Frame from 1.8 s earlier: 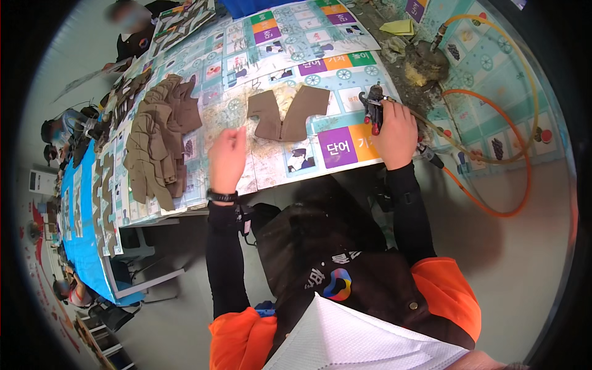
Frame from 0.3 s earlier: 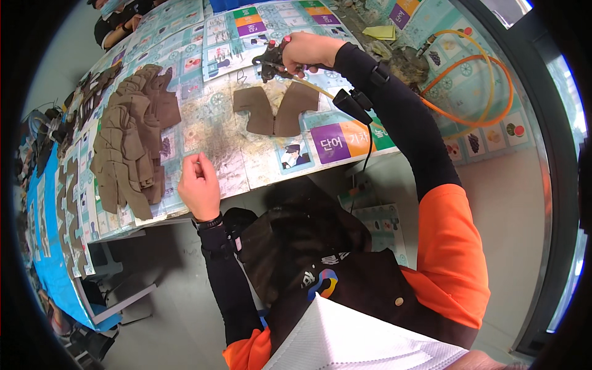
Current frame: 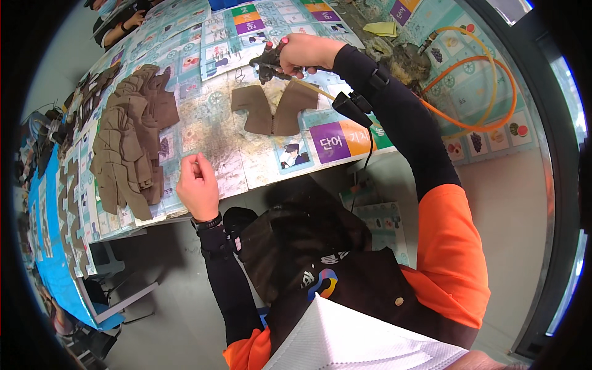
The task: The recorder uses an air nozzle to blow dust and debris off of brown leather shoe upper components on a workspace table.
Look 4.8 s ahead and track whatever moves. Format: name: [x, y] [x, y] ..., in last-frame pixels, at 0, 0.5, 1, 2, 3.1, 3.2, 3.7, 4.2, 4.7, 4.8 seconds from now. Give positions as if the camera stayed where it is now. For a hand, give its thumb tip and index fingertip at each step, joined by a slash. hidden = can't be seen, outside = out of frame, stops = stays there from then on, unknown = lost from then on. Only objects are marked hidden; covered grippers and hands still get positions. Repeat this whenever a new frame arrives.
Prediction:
black air spray gun with red knobs: [271, 62] [272, 63] [276, 71] [285, 96] [308, 78] [313, 73] [322, 65] [303, 90] [300, 95] [302, 98]
right hand: [288, 69]/[288, 70] [289, 71]/[291, 72] [295, 80]/[297, 81] [317, 109]/[314, 106] [332, 95]/[338, 98] [334, 86]/[342, 90] [337, 77]/[345, 81] [327, 106]/[330, 111] [328, 117]/[328, 118] [328, 121]/[329, 123]

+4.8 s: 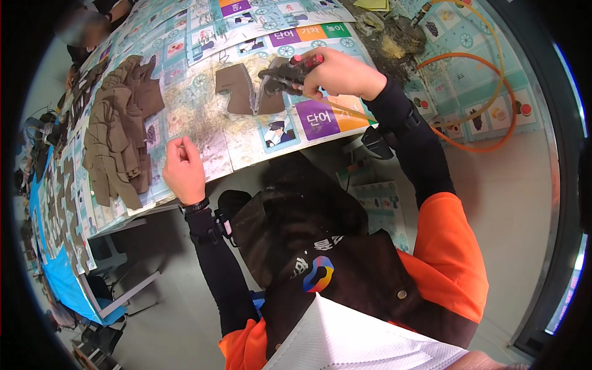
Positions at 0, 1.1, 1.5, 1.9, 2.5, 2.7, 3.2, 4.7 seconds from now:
black air spray gun with red knobs: [286, 74] [351, 83] [350, 87] [353, 88] [353, 84] [351, 84] [356, 82] [351, 78]
brown V-shaped leather shoe upper: [253, 94] [246, 6] outside [212, 7] [221, 2] stops
left hand: [187, 137]/[186, 144] outside/[211, 4] [180, 0]/[182, 5] [192, 17]/[200, 19] [229, 49]/[224, 30] [224, 53]/[227, 38] [235, 45]/[234, 32] [123, 191]/[111, 183]
right hand: [315, 95]/[315, 97] [354, 101]/[362, 77] [350, 105]/[361, 79] [352, 110]/[365, 81] [356, 106]/[364, 80] [353, 102]/[363, 78] [360, 98]/[364, 77] [354, 99]/[361, 77]

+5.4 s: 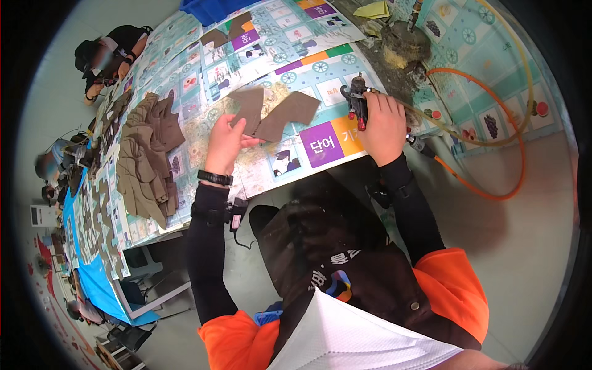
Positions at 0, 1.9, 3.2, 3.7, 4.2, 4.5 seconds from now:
black air spray gun with red knobs: [357, 99] [277, 69] [257, 75] [261, 83] [266, 91] [271, 100]
left hand: [245, 115]/[242, 113] [209, 167]/[208, 168] stops
right hand: [364, 117]/[369, 96] [296, 75]/[297, 69] [277, 82]/[282, 80] [285, 88]/[288, 84] [292, 97]/[294, 95] [302, 107]/[306, 104]

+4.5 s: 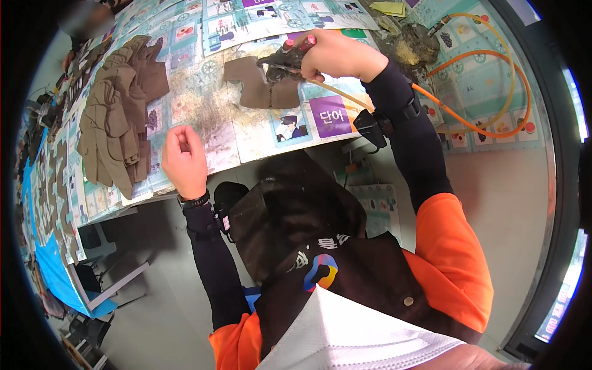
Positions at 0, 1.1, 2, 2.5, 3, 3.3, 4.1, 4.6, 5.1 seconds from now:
black air spray gun with red knobs: [284, 62] [294, 90] [322, 47] [319, 59] [366, 73] [359, 79] [359, 81] [365, 80] [369, 79]
brown V-shaped leather shoe upper: [267, 91] [267, 91] [267, 91] [267, 91] [267, 91] [277, 77] [229, 28] [236, 23] [236, 23]
left hand: [189, 128]/[187, 132] [188, 128]/[187, 132] [188, 128]/[187, 131] [187, 127]/[185, 132] [235, 106]/[227, 106] [248, 71]/[243, 73] [207, 36]/[209, 45] [105, 91]/[101, 87] [106, 139]/[96, 122]
right hand: [317, 75]/[321, 73] [321, 104]/[309, 87] [338, 67]/[343, 70] [335, 76]/[341, 80] [372, 90]/[376, 75] [362, 96]/[372, 78] [358, 98]/[371, 78] [367, 97]/[374, 76] [368, 94]/[377, 74]

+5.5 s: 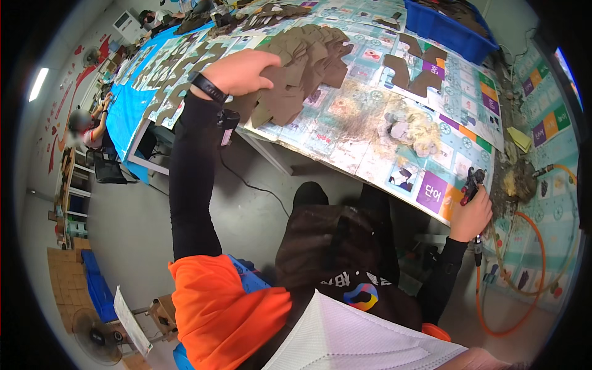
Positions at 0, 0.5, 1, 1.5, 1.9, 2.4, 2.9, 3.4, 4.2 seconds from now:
black air spray gun with red knobs: [472, 183] [471, 183] [470, 185] [466, 181] [466, 181] [467, 181] [456, 122] [432, 104] [431, 105]
brown V-shaped leather shoe upper: [273, 95] [375, 99] [389, 95] [408, 85] [416, 132] [407, 139] stops
left hand: [269, 81]/[265, 69] [363, 91]/[368, 73] [379, 75]/[377, 66] [395, 65]/[391, 62] [401, 114]/[398, 114] [387, 128]/[384, 120] [330, 120]/[331, 114] [326, 122]/[328, 117] [325, 121]/[328, 118]
right hand: [466, 198]/[480, 184] [466, 197]/[479, 184] [465, 197]/[478, 186] [461, 195]/[474, 188] [460, 195]/[473, 189] [462, 196]/[474, 189] [463, 139]/[459, 140] [441, 118]/[440, 123] [440, 121]/[441, 126]

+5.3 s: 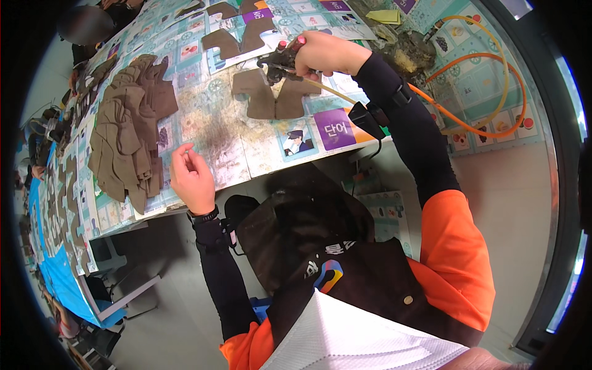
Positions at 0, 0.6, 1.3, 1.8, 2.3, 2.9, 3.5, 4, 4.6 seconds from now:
black air spray gun with red knobs: [282, 61] [288, 75] [294, 95] [304, 76] [312, 62] [324, 52] [369, 82] [366, 91] [367, 98]
brown V-shaped leather shoe upper: [276, 100] [276, 100] [276, 100] [276, 100] [276, 100] [276, 100] [276, 100] [296, 3] [275, 8]
left hand: [191, 152]/[191, 146] [191, 150]/[190, 144] [193, 150]/[191, 145] [192, 150]/[191, 145] [192, 151]/[191, 145] [190, 151]/[190, 145] [242, 115]/[234, 116] outside [260, 9]/[257, 17]
right hand: [306, 73]/[315, 70] [315, 86]/[314, 86] [323, 111]/[325, 105] [335, 95]/[336, 96] [335, 78]/[343, 81] [341, 65]/[349, 69] [376, 100]/[379, 81] [371, 109]/[380, 90] [367, 119]/[380, 94]

